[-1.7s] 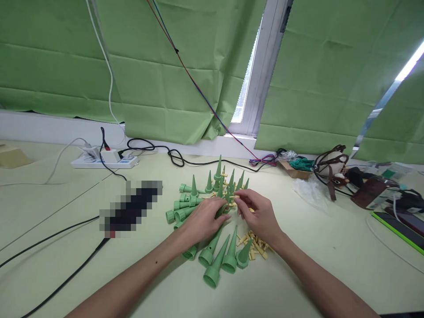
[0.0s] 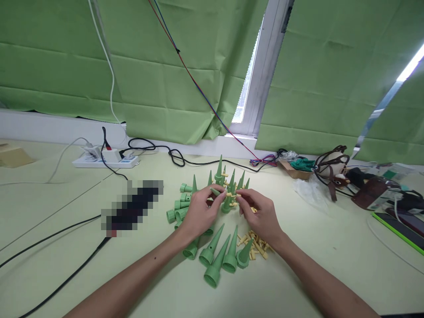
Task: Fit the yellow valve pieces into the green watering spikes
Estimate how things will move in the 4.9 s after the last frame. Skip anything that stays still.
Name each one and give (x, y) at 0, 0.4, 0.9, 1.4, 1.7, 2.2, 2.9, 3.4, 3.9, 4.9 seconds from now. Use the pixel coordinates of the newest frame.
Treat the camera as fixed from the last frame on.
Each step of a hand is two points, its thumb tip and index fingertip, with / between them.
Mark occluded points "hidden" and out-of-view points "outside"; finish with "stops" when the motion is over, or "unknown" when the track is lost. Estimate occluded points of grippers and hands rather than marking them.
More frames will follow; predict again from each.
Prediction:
green watering spike: (219, 195) (219, 195) (222, 201) (223, 201) (223, 202) (223, 200) (223, 201) (223, 201) (223, 201) (223, 205)
yellow valve piece: (232, 195) (231, 195) (232, 199) (232, 201) (232, 201) (232, 201) (231, 201) (233, 202) stops
left hand: (226, 192)/(227, 196) (226, 192)/(227, 197) (228, 197)/(231, 200) (229, 199)/(231, 202) (229, 199)/(231, 202) (230, 198)/(230, 203) (231, 200)/(232, 204) (231, 200)/(231, 203) (230, 199)/(230, 203) (232, 207)/(234, 206)
right hand: (240, 199)/(235, 196) (240, 198)/(236, 196) (236, 200)/(231, 199) (234, 202)/(232, 202) (234, 202)/(231, 202) (235, 202)/(231, 202) (235, 200)/(239, 211) (235, 197)/(241, 212) (235, 201)/(233, 205) (235, 198)/(242, 215)

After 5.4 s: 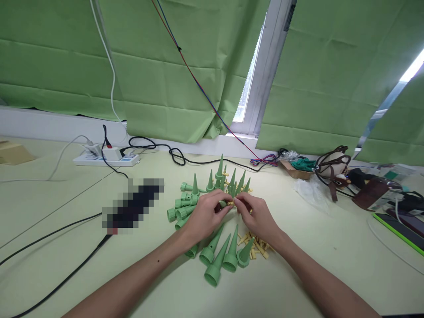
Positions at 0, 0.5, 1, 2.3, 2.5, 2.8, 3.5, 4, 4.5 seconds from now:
right hand: (235, 200)/(235, 208) (235, 199)/(244, 213) (235, 202)/(235, 209) (236, 199)/(244, 213) (237, 198)/(246, 213) (236, 201)/(233, 206) (236, 198)/(244, 214) (237, 200)/(233, 201) (237, 200)/(238, 208)

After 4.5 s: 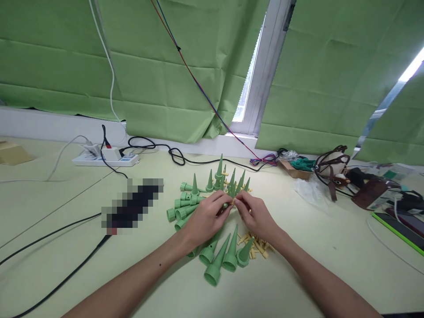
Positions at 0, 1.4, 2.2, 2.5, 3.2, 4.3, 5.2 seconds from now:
right hand: (236, 200)/(238, 208) (237, 200)/(236, 207) (237, 200)/(246, 212) (236, 200)/(245, 213) (236, 200)/(246, 214) (236, 199)/(243, 209) (237, 200)/(238, 208)

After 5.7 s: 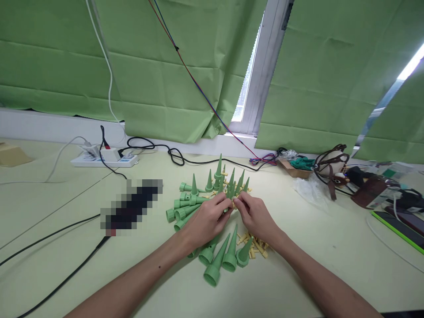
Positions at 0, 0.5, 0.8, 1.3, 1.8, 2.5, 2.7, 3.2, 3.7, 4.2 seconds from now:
green watering spike: (226, 209) (226, 209) (226, 207) (225, 203) (225, 202) (224, 199) (223, 203) (218, 202) (221, 205) (221, 192)
yellow valve piece: (233, 204) (233, 206) (233, 206) (232, 205) (231, 211) (231, 208) (229, 212) hidden hidden hidden
left hand: (230, 209)/(231, 215) (232, 210)/(233, 213) (232, 211)/(237, 209) (229, 206)/(235, 202) (229, 198)/(234, 197) (230, 199)/(223, 208) (230, 203)/(221, 212) (226, 200)/(222, 208) (220, 190)/(219, 196) (236, 214)/(226, 226)
right hand: (236, 199)/(243, 210) (235, 200)/(243, 211) (235, 200)/(244, 213) (236, 197)/(245, 210) (234, 200)/(244, 214) (235, 199)/(246, 212) (238, 197)/(248, 210) (245, 192)/(255, 203) (246, 197)/(251, 205) (244, 210)/(251, 211)

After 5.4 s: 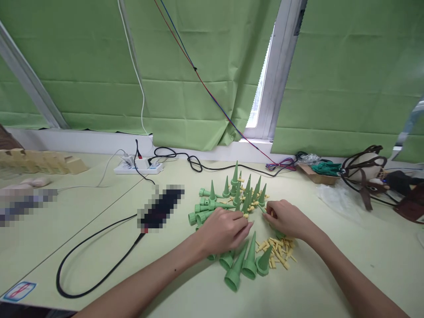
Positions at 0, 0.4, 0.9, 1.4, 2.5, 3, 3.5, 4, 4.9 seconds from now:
green watering spike: (273, 224) (268, 214) (251, 212) (247, 216) (239, 213) (238, 212) (238, 214) (241, 217) (240, 221)
left hand: (250, 224)/(239, 235) (246, 220)/(237, 229) (248, 225)/(244, 221) (245, 223)/(246, 224) (244, 216)/(244, 218) (241, 209)/(237, 217) (239, 209)/(234, 222) (245, 215)/(242, 221) (245, 213)/(229, 224)
right hand: (266, 213)/(272, 219) (263, 202)/(269, 208) (248, 206)/(251, 209) (252, 219)/(246, 216) (270, 202)/(275, 210) (270, 203)/(272, 209) (267, 207)/(267, 212) (262, 210)/(265, 217) (262, 212)/(266, 218)

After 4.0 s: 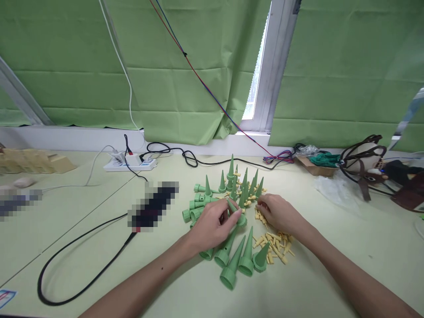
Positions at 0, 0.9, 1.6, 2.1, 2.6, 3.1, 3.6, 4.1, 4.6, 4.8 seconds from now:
yellow valve piece: hidden hidden (254, 204) (246, 206) (244, 207) (244, 209) stops
left hand: (240, 211)/(237, 218) (241, 209)/(224, 221) (240, 210)/(223, 220) (237, 204)/(232, 216) (239, 201)/(236, 210) (238, 201)/(229, 215) (237, 199)/(228, 215) (237, 200)/(229, 213) stops
right hand: (259, 204)/(261, 211) (258, 207)/(263, 213) (255, 203)/(259, 210) (247, 208)/(249, 212) (251, 205)/(244, 203) (246, 209)/(245, 210) (245, 211)/(246, 213) (244, 211)/(247, 215) (241, 212)/(252, 219) (241, 212)/(253, 220)

